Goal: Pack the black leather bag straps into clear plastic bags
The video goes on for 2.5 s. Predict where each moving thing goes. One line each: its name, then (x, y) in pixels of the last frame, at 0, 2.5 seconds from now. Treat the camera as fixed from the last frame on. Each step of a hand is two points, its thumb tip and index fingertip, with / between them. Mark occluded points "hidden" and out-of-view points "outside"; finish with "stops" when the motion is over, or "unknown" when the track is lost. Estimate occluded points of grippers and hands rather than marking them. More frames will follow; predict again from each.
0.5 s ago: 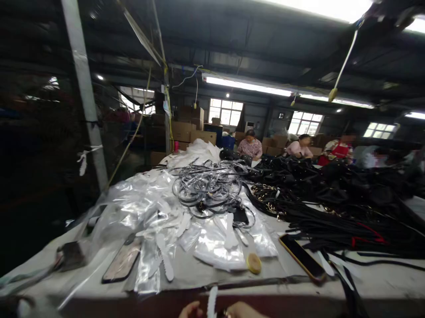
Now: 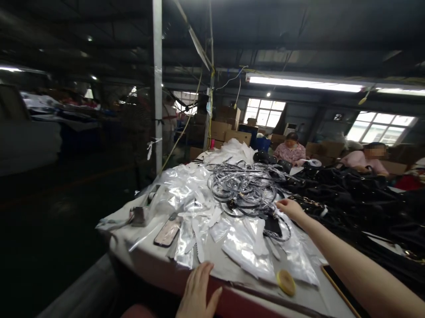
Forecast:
left hand: (216, 286)/(213, 266) (212, 283)/(207, 302)

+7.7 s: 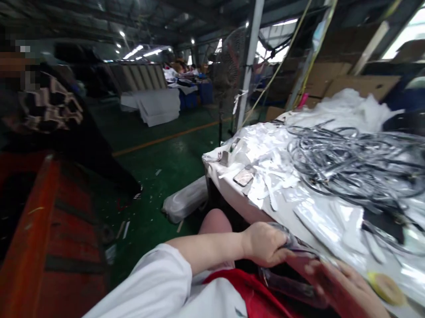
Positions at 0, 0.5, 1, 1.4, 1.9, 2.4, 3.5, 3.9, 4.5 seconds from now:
black strap in clear plastic sleeve: (294, 244) (288, 226) (301, 238) (296, 261) (282, 209) (288, 231) (275, 264) (254, 275) (255, 276)
left hand: (297, 253)/(282, 244) (294, 200)/(309, 229) (316, 265)/(297, 245) (308, 246)/(290, 276) (285, 187)/(297, 207) (300, 252)/(290, 247) (290, 242)/(290, 242) (262, 254)/(261, 262) (267, 256)/(266, 264)
right hand: (309, 264)/(298, 272) (274, 252)/(265, 252) (326, 276)/(307, 283) (318, 284)/(299, 271) (291, 255)/(277, 246) (312, 255)/(302, 263) (277, 252)/(272, 250) (268, 214)/(267, 219) (272, 203)/(276, 201)

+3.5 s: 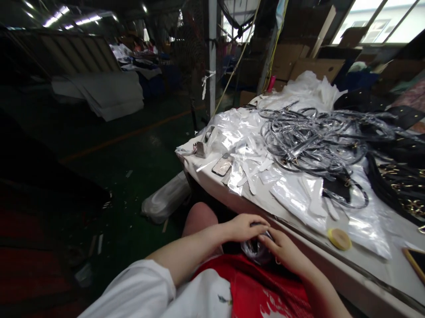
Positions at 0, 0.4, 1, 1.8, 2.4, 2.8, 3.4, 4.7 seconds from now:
black strap in clear plastic sleeve: (256, 246) (239, 260) (240, 260) (240, 262) (241, 266) (245, 269) (248, 268) (247, 265)
white serrated paper tie: (250, 178) (250, 178) (248, 178) (248, 170) (267, 172) (286, 207) (263, 244) (256, 250)
left hand: (268, 223)/(268, 223) (245, 239)/(245, 245) (249, 241)/(249, 246) (248, 242)/(249, 247) (248, 248)/(250, 250) (254, 251)/(256, 254) (254, 251)/(262, 254) (251, 237)/(256, 251)
right hand: (258, 235)/(253, 233) (248, 201)/(247, 205) (250, 188)/(254, 186) (244, 182)/(244, 180) (274, 168)/(270, 170) (287, 206)/(289, 206) (269, 248)/(270, 250) (273, 251)/(265, 257)

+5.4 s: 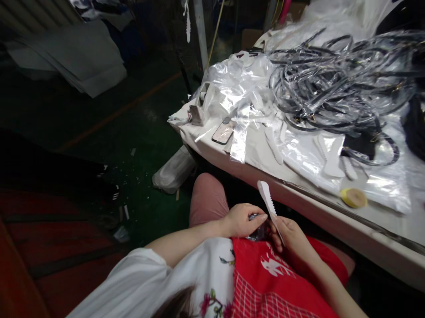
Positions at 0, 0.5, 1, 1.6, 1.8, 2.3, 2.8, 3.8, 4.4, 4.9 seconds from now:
black strap in clear plastic sleeve: (258, 228) (255, 227) (248, 228) (247, 224) (246, 229) (255, 230) (257, 224) (259, 223) (269, 226) (262, 219)
white serrated paper tie: (270, 207) (316, 139) (255, 220) (253, 217) (256, 215) (262, 209) (269, 203) (271, 203) (279, 208) (281, 205)
left hand: (265, 217)/(267, 220) (261, 213)/(264, 216) (253, 205)/(255, 213) (255, 206)/(257, 213) (253, 207)/(254, 214) (264, 215)/(261, 221) (268, 210)/(264, 216) (270, 203)/(263, 211) (277, 199)/(274, 206) (265, 184)/(266, 195)
right hand: (271, 214)/(273, 232) (312, 162)/(311, 172) (271, 215)/(287, 230) (248, 223)/(256, 232) (251, 220)/(254, 224) (257, 203)/(260, 213) (268, 203)/(270, 205) (274, 213)/(268, 211) (288, 202)/(283, 204) (298, 201)/(290, 200)

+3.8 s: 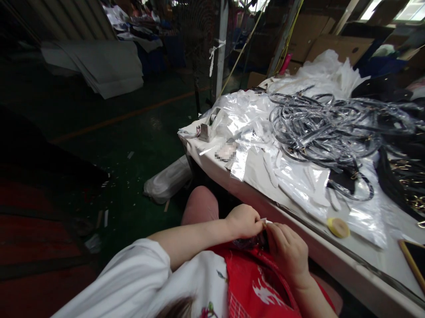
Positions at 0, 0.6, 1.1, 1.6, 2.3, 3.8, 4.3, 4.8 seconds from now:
black strap in clear plastic sleeve: (252, 242) (262, 245) (256, 238) (348, 199) hidden hidden hidden hidden
black strap in clear plastic sleeve: (362, 193) (362, 193) (362, 193) (362, 193) (350, 188) (310, 224) (290, 222) (288, 247)
white serrated paper tie: (266, 222) (273, 228) (275, 224) hidden hidden hidden hidden hidden
left hand: (265, 222)/(258, 230) (271, 218)/(268, 226) (261, 204)/(261, 214) (258, 204)/(259, 208) (249, 214)/(245, 218) (260, 262)/(240, 274) (247, 268)/(249, 271) (260, 268)/(245, 273)
right hand: (268, 231)/(263, 229) (281, 222)/(276, 225) (290, 222)/(283, 220) (379, 191)/(364, 201) (339, 190)/(339, 195) (346, 171)/(339, 168) unknown

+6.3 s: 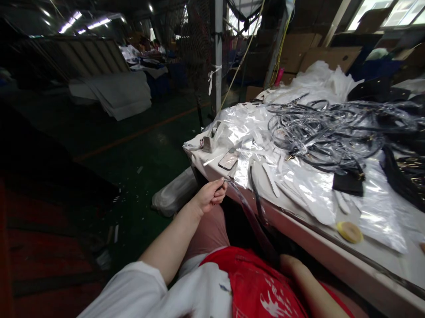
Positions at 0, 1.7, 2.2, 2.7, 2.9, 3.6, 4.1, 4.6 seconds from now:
black strap in clear plastic sleeve: (252, 216) (272, 220) (273, 214) (255, 212) (277, 225) (257, 208) (276, 218) (257, 194)
left hand: (226, 178)/(226, 189) (275, 214)/(277, 233) (264, 215)/(261, 209) (263, 196)/(270, 197) (275, 228)/(264, 233) (263, 187)/(267, 184) (272, 200)/(274, 231) (246, 167)/(262, 186)

